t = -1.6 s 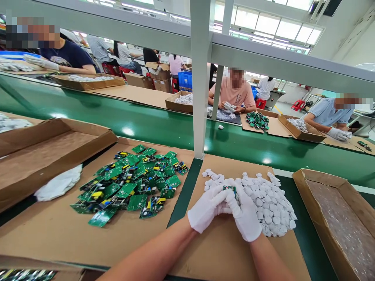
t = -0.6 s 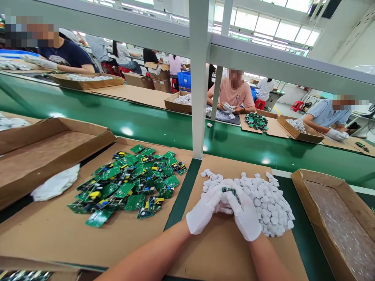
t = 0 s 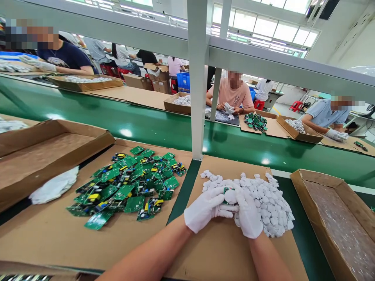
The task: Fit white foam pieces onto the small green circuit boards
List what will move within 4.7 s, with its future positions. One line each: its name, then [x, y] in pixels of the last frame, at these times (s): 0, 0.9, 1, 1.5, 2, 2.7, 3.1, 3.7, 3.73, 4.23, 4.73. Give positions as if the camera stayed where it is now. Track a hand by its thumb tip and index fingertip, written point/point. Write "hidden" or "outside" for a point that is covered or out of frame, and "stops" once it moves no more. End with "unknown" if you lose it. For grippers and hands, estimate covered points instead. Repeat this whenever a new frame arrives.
small green circuit board: [229, 190] [229, 192] [230, 192] [231, 193] [226, 192] [220, 149] [214, 149] [204, 149] stops
white foam piece: [230, 197] [228, 198] [228, 199] [227, 197] hidden hidden hidden [204, 147] stops
small green circuit board: hidden hidden hidden hidden hidden hidden hidden [179, 166] [180, 166] [181, 161] [219, 212]
left hand: [228, 193]/[236, 191] [228, 192]/[233, 194] [227, 191]/[232, 193] [226, 191]/[230, 194] [228, 191]/[231, 200] [227, 150]/[225, 150] [221, 155]/[220, 152] [180, 173]/[184, 165] [180, 172]/[184, 164] [185, 170]/[184, 165] [219, 212]/[231, 202]
right hand: [237, 190]/[228, 182] [225, 197]/[226, 181] [224, 198]/[226, 182] [223, 198]/[226, 180] [226, 195]/[222, 182] [233, 209]/[244, 185] [230, 214]/[242, 188] [225, 209]/[229, 186] [226, 208]/[230, 186] [228, 204]/[227, 187] [222, 203]/[220, 190]

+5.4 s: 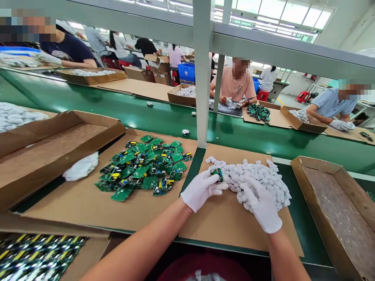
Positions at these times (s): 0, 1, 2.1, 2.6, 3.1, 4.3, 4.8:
small green circuit board: [217, 175] [230, 192] [229, 192] [228, 191] [221, 177] stops
white foam piece: hidden hidden hidden [257, 190] hidden hidden [228, 206]
left hand: [222, 176]/[225, 172] [231, 193]/[234, 195] [231, 192]/[233, 193] [230, 190]/[233, 191] [222, 178]/[225, 178] [221, 177]/[225, 178] [223, 180]/[226, 179]

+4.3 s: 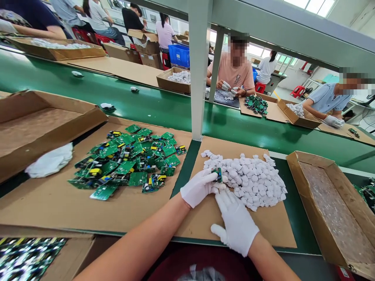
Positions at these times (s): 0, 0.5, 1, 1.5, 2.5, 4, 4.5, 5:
small green circuit board: [217, 175] [218, 176] [228, 184] [228, 186] [225, 183] [217, 250] [208, 269] [217, 233]
white foam piece: hidden [225, 204] [237, 191] [235, 190] [232, 187] hidden hidden hidden
left hand: [219, 175]/[223, 175] [221, 178]/[223, 177] [230, 188]/[235, 180] [235, 195]/[240, 186] [230, 185]/[230, 189] [227, 273]/[233, 240] outside/[221, 271] [224, 254]/[224, 234]
right hand: [209, 238]/[211, 201] [228, 210]/[229, 194] [240, 198]/[239, 193] [240, 195]/[237, 190] [229, 192]/[233, 174] unknown

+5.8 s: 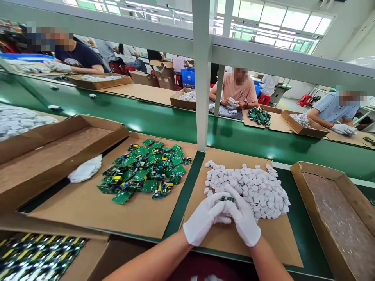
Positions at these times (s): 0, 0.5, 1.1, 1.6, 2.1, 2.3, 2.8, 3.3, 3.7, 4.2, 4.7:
small green circuit board: [227, 200] [227, 182] [224, 179] [228, 175] [229, 130] [226, 132] [218, 137] stops
white foam piece: hidden hidden [225, 190] hidden hidden hidden [218, 135] stops
small green circuit board: [187, 160] [187, 160] [187, 160] [187, 160] [187, 159] [186, 159] [186, 158] [206, 169] [242, 214] [244, 212] [242, 200]
left hand: [227, 202]/[233, 196] [228, 194]/[236, 190] [228, 197]/[233, 191] [230, 192]/[236, 193] [226, 143]/[224, 138] [226, 142]/[224, 139] [189, 161]/[188, 159] [207, 175]/[208, 164] [246, 209]/[245, 209] [246, 206]/[253, 209] [241, 194]/[248, 194]
right hand: [226, 202]/[223, 187] [226, 195]/[221, 187] [229, 192]/[219, 185] [223, 199]/[223, 182] [221, 204]/[226, 183] [224, 202]/[222, 187] [216, 210]/[210, 199] [228, 214]/[220, 208] [273, 211]/[273, 204] [267, 208]/[271, 196] [284, 212]/[280, 210]

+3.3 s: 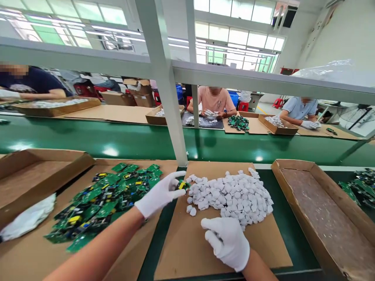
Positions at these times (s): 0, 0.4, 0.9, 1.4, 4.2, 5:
small green circuit board: [183, 185] [225, 225] [226, 222] [223, 209] [212, 190] [211, 191]
white foam piece: hidden hidden hidden [264, 222] [224, 195] [219, 194]
left hand: [185, 191]/[186, 179] [227, 219]/[228, 219] [227, 215]/[236, 217] [221, 204]/[230, 202] [215, 193]/[220, 187] [217, 194]/[222, 186]
right hand: [210, 230]/[201, 225] [257, 213]/[256, 206] [252, 211]/[254, 198] [265, 212]/[262, 211] [224, 195]/[224, 193] [222, 197]/[222, 193]

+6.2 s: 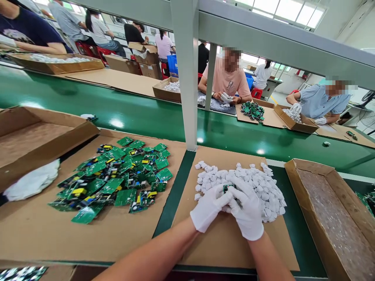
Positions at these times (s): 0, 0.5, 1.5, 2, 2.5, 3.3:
small green circuit board: [229, 190] [231, 192] [231, 190] [235, 189] [234, 190] [231, 201]
right hand: [229, 195]/[226, 189] [227, 195]/[229, 177] [229, 201]/[224, 194] [236, 193]/[234, 177] [237, 193]/[232, 181] [234, 193]/[230, 182]

